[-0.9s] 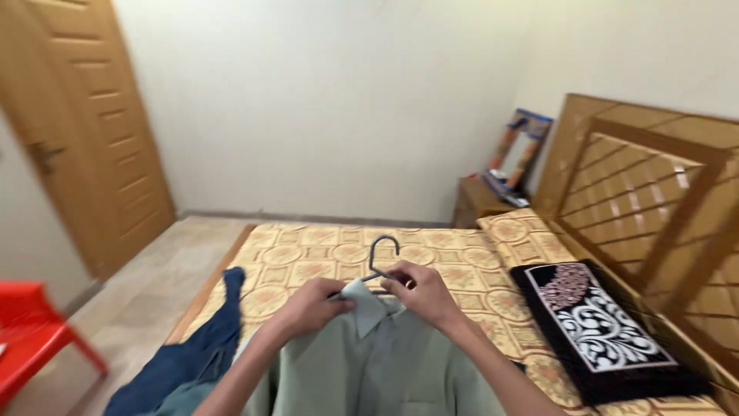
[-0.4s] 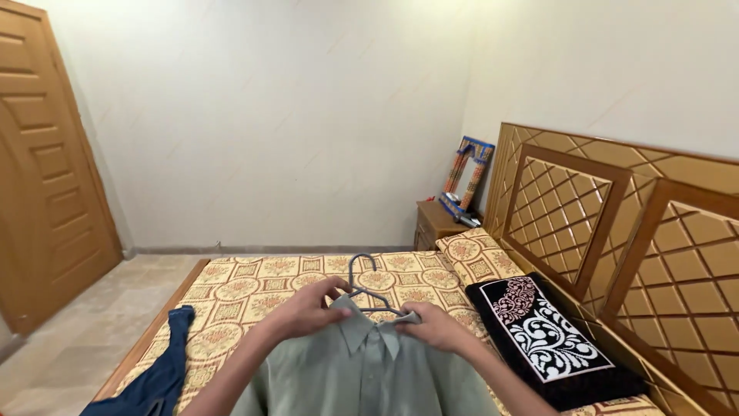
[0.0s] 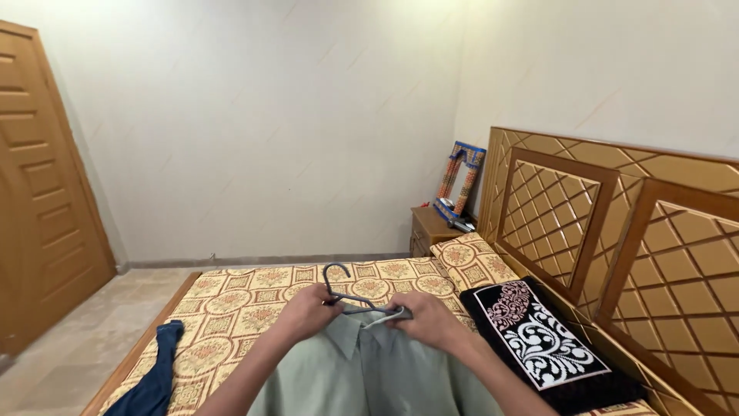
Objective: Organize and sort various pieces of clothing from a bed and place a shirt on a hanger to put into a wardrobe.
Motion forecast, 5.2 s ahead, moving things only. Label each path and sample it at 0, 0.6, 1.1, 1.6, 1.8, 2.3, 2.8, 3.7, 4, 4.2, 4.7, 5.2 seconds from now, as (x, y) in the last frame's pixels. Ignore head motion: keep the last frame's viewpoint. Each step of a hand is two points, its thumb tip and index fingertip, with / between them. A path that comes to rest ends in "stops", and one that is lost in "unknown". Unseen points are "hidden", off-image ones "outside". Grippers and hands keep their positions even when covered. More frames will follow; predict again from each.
light green collared shirt: (367, 372) (397, 371) (401, 376) (379, 371) (355, 367) (382, 375) (370, 375) (395, 388) outside outside outside hidden
gray plastic hanger: (346, 300) (370, 287) (396, 295) (412, 305) (394, 290) (369, 303) (349, 313) (388, 289) (492, 317) (602, 364) outside hidden
left hand: (342, 305)/(331, 306) (374, 296)/(363, 305) (373, 313)/(369, 296) (290, 324)/(288, 328) (272, 303)/(277, 302) (370, 323)/(364, 324) (349, 321)/(344, 311) (364, 325)/(359, 318) (418, 322)/(420, 317) (489, 359)/(491, 354) outside unknown
right hand: (390, 324)/(392, 312) (408, 324)/(402, 316) (407, 303)/(409, 302) (418, 309)/(419, 307) (402, 307)/(400, 305) (388, 311)/(387, 311) (395, 315)/(401, 322) (425, 310)/(432, 307) (530, 355)/(540, 345) outside outside unknown

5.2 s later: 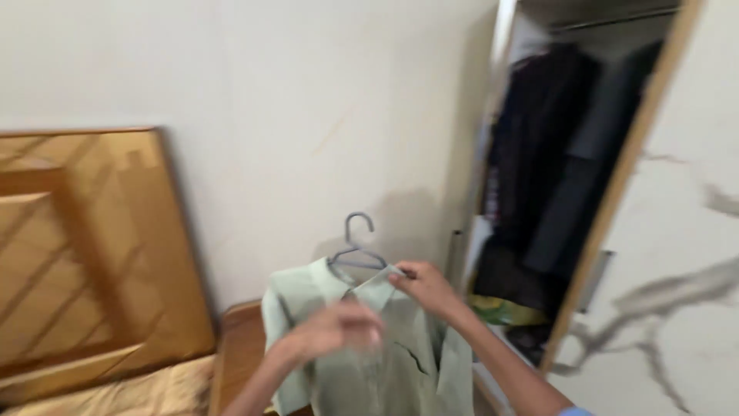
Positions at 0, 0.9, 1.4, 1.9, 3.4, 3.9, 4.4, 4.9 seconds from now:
light green collared shirt: (369, 352) (498, 331) (558, 302) (545, 238) (559, 143) (555, 153) (548, 169) (536, 168)
gray plastic hanger: (356, 252) (512, 258) (552, 253) (555, 187) (578, 111) (566, 106) (573, 113) (569, 112)
left hand: (363, 330)/(374, 322) (460, 258)/(456, 264) (513, 223)/(504, 217) (531, 205)/(527, 206) (533, 122)/(535, 120) (526, 117)/(526, 113) (525, 131)/(526, 125) (523, 142)/(525, 136)
right hand: (391, 272)/(391, 275) (540, 301)/(546, 316) (563, 284)/(573, 287) (559, 214)/(555, 220) (575, 110)/(572, 119) (561, 106)/(561, 114) (579, 131)/(592, 132) (555, 130)/(561, 128)

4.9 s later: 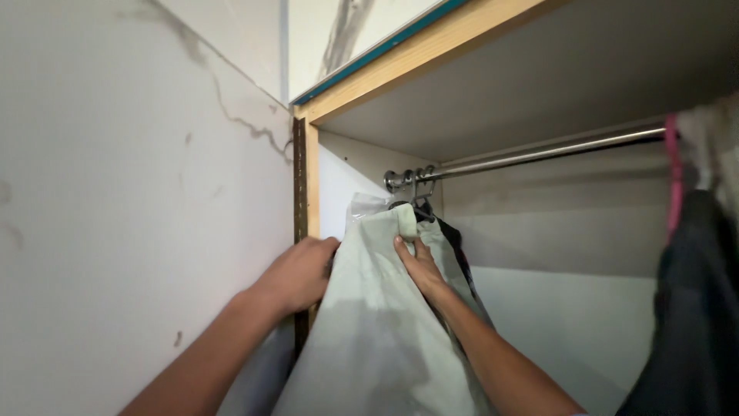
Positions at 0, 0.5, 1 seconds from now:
light green collared shirt: (375, 324) (399, 366) (350, 396)
gray plastic hanger: (416, 202) (400, 189) (400, 189)
left hand: (332, 269)/(338, 252) (304, 378)/(309, 355) outside
right hand: (399, 238)/(408, 235) (398, 409)/(409, 392) (386, 362)/(417, 336)

